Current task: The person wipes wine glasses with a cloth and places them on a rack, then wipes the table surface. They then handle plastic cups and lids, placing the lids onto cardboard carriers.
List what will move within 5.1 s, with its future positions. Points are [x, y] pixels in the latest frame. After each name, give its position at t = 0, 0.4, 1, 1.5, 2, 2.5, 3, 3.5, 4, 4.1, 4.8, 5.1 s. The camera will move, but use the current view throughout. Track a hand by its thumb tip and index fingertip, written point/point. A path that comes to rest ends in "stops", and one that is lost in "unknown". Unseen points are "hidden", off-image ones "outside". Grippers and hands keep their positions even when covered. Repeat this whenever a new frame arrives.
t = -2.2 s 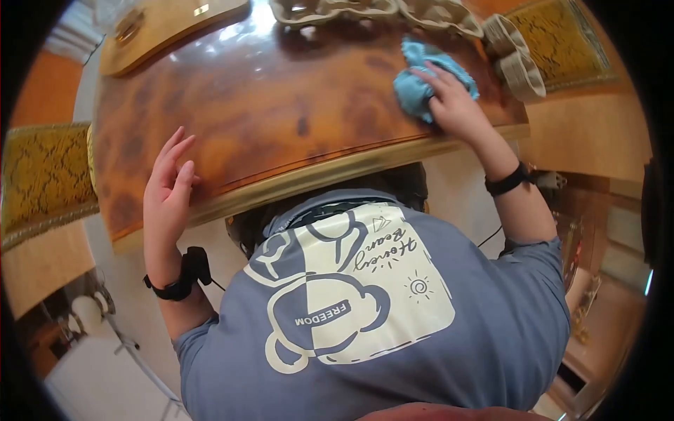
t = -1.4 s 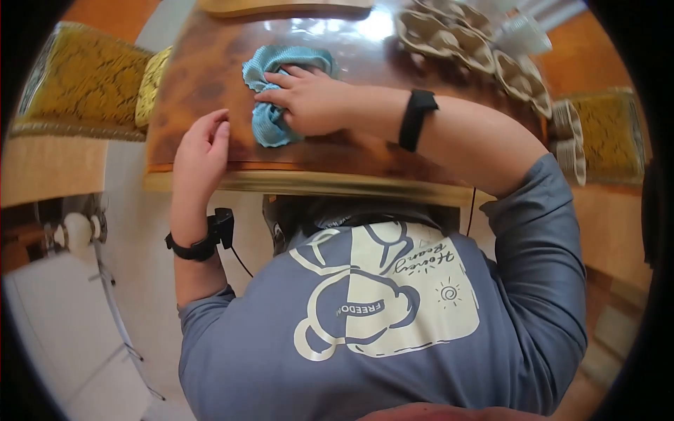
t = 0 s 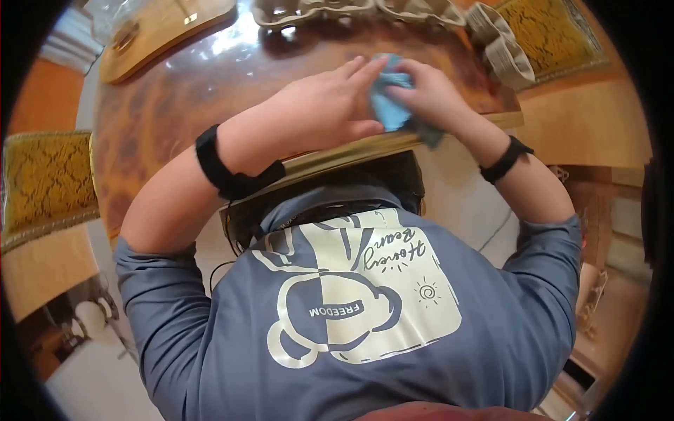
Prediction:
light blue cloth: [394, 97] [225, 92] [405, 131] [200, 114] [236, 114] [235, 65] [235, 43] [204, 47] [168, 88] [198, 98] [227, 116] [239, 124]
left hand: [359, 116]/[376, 60] [183, 113]/[197, 95] [402, 149]/[422, 144] [185, 141]/[181, 113] [195, 112]/[213, 99] [218, 68]/[224, 46] [206, 69]/[214, 64] [94, 46]/[114, 29] [15, 161]/[31, 119] [56, 114]/[70, 90] [165, 174]/[169, 162] [189, 130]/[189, 117]
right hand: [393, 88]/[388, 72] [404, 99]/[385, 86] [419, 115]/[405, 109] [394, 101]/[381, 99] [269, 90]/[251, 76] [259, 47]/[251, 41] outside outside unknown

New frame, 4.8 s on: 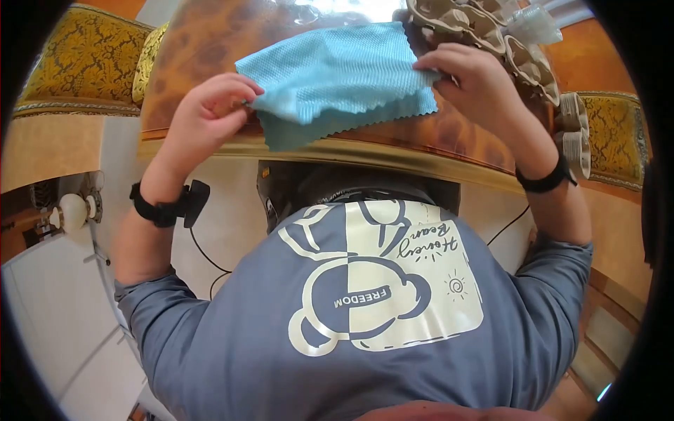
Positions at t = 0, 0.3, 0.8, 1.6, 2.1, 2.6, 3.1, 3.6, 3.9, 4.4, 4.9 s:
light blue cloth: [337, 82] [338, 94] [361, 70] [354, 58] [371, 63] [375, 52] [402, 58] [384, 62] [378, 53] [351, 28] [365, 38]
left hand: [241, 107]/[253, 97] [285, 74]/[289, 62] [346, 24]/[349, 23] [332, 11]/outside [316, 5]/outside [304, 29]/[313, 6] [350, 20]/[359, 33] [384, 38]/[394, 29] [369, 35]/[380, 28] [328, 36]/[346, 43] [348, 43]/[341, 10]
right hand: [437, 80]/[421, 64] [420, 118]/[416, 106] [434, 111]/[427, 97] [400, 86]/[381, 43] [418, 67]/[397, 39] [450, 67]/[441, 44] [450, 32]/[440, 25] [412, 39]/outside [399, 37]/[393, 1] [392, 33]/[384, 42] [392, 28]/[388, 1]

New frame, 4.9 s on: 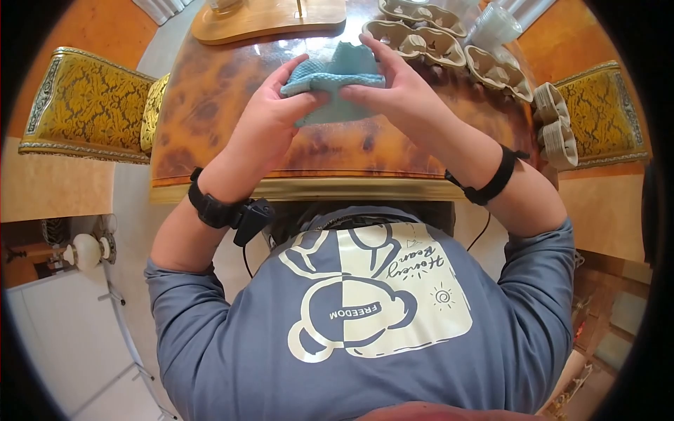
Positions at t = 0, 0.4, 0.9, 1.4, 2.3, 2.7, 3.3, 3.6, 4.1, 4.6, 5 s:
light blue cloth: [335, 84] [323, 105] [239, 92] stops
clear plastic cup: hidden hidden hidden outside [433, 14] [410, 1] outside [406, 5] [407, 15] [411, 19] [413, 17]
clear plastic lid: hidden hidden hidden hidden outside [500, 11] [489, 10] [496, 10] [501, 14] hidden hidden
left hand: [319, 92]/[313, 60] [305, 91]/[306, 84] [221, 83]/[215, 71] [296, 33]/[301, 31] [427, 22]/outside outside outside [409, 12]/outside outside outside/[387, 0] outside
right hand: [352, 74]/[350, 45] [349, 88]/[342, 82] [504, 31]/[503, 34] outside [446, 7]/outside [492, 9]/[500, 3] [496, 10]/[500, 7] [504, 7]/[505, 1] [500, 14]/[502, 7] [520, 49]/[523, 54] [514, 61]/[517, 65]

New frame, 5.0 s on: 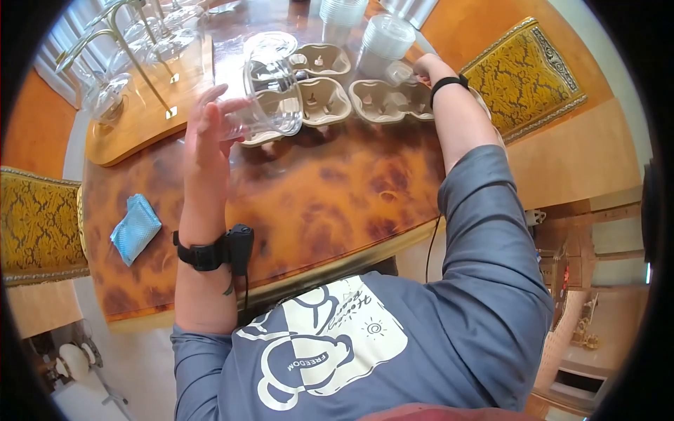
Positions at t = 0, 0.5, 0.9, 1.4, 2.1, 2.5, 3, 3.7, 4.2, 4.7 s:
clear plastic cup: [261, 103] [267, 101] [228, 89] [232, 104] [224, 71] [214, 62] [220, 74] [228, 78] [226, 78] [236, 93]
clear plastic lid: hidden hidden outside [230, 88] [222, 102] [213, 96] [224, 103] [228, 108] [218, 91] [236, 100]
left hand: [205, 103]/[226, 87] [210, 106]/[234, 86] [168, 113]/[185, 82] [180, 116]/[190, 82] [206, 113]/[188, 90] [193, 112]/[180, 96] [212, 114]/[189, 103] [208, 112]/[193, 98] [198, 110]/[184, 100] [202, 109]/[200, 105]
right hand: [414, 70]/[419, 74] [419, 54]/[423, 57] outside [252, 56]/[246, 45] [255, 73]/[241, 53] [249, 91]/[249, 67] [260, 85]/[259, 68] [251, 106]/[256, 85] [260, 91]/[270, 77] [263, 85]/[263, 70]

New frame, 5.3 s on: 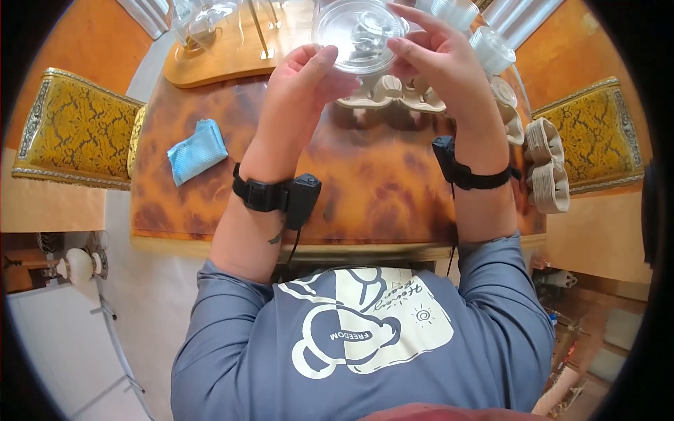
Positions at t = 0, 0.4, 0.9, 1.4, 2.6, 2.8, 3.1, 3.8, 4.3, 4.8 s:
clear plastic cup: [358, 42] [441, 37] [432, 47] stops
clear plastic lid: [358, 35] [443, 24] [436, 32] [445, 35] stops
clear plastic cup: hidden hidden hidden hidden hidden hidden [477, 36] [386, 96] [384, 89] [345, 62]
clear plastic lid: hidden hidden hidden [497, 45] hidden hidden hidden hidden [527, 39] [355, 44]
left hand: [327, 48]/[336, 52] [324, 53]/[338, 55] [364, 103]/[361, 92] [374, 89]/[369, 81] outside outside [444, 10]/[450, 3] [357, 58]/[358, 35] [376, 93]/[360, 34] [356, 91]/[310, 15]
right hand: [393, 44]/[388, 17] [459, 22]/[457, 12] [450, 40]/[449, 43] [506, 40]/[510, 41] [494, 86]/[496, 86] [497, 85]/[498, 89] [493, 82]/[495, 85] [519, 62]/[518, 68] [556, 35]/[517, 14] [366, 100]/[357, 33]

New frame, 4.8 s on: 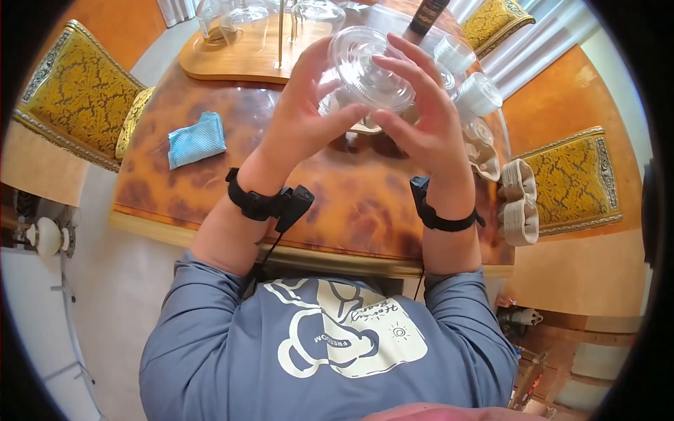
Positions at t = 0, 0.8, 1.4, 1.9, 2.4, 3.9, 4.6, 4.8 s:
clear plastic cup: [360, 82] [364, 61] [366, 60] [378, 66] [375, 74] [374, 45] [376, 61] [369, 67]
clear plastic lid: [373, 69] [358, 86] [358, 82] [373, 85] [372, 94] [373, 70] [366, 69] [365, 70]
left hand: [365, 107]/[341, 38] [345, 83]/[335, 61] [347, 82]/[332, 61] [349, 84]/[335, 64] [360, 89]/[357, 78] [339, 79]/[329, 57] [336, 76]/[336, 55] [333, 74]/[331, 42]
right hand: [371, 115]/[376, 61] [386, 87]/[388, 74] [392, 90]/[399, 86] [400, 95]/[413, 86] [398, 100]/[406, 91] [407, 79]/[412, 58] [401, 88]/[403, 85] [399, 90]/[403, 79]

